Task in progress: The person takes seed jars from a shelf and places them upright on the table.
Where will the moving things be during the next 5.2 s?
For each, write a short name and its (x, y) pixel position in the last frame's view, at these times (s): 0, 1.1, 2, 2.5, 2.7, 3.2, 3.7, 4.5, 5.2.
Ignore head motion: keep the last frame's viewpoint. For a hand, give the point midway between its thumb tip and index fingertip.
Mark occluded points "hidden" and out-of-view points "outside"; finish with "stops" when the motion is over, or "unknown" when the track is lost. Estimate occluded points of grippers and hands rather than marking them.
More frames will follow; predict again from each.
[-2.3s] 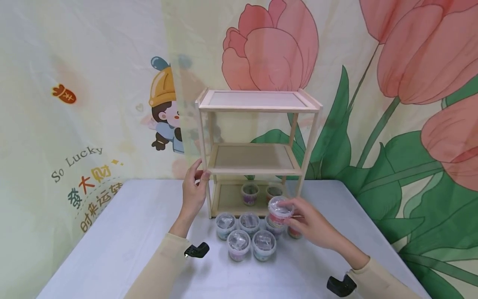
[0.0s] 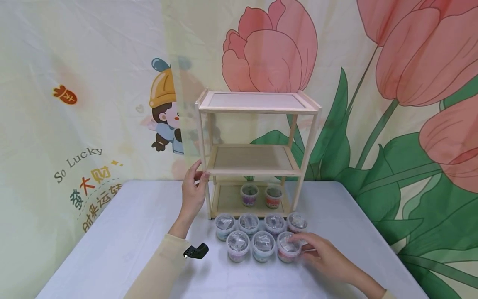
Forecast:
clear seed jar with purple label: (249, 195) (249, 195) (249, 194) (248, 194) (248, 194) (245, 196) (246, 196) (268, 198) (305, 217)
right hand: (295, 248) (259, 201) (247, 198) (244, 198) (244, 197) (241, 198) (242, 196) (263, 199) (301, 222)

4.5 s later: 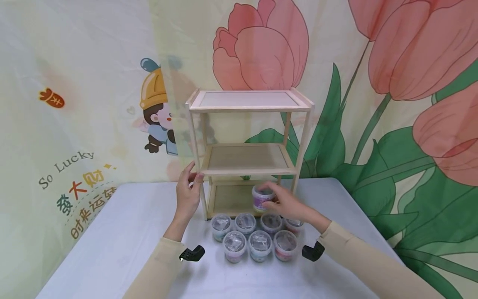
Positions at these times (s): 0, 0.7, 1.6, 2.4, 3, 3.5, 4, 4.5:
clear seed jar with purple label: (263, 198) (299, 216) (310, 241) (309, 245) stops
right hand: (258, 198) (297, 221) (308, 246) (308, 250) (310, 234) (274, 206) (262, 197) (263, 196)

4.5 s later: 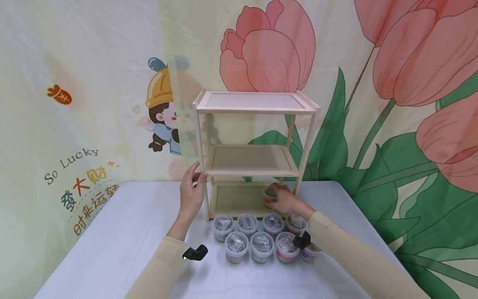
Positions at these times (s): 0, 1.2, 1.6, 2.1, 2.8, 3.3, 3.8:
clear seed jar with red label: (271, 195) (269, 197) (277, 199) (290, 201) (336, 226) (339, 238) (338, 247)
right hand: (265, 197) (265, 196) (273, 202) (287, 204) (333, 228) (336, 241) (335, 251)

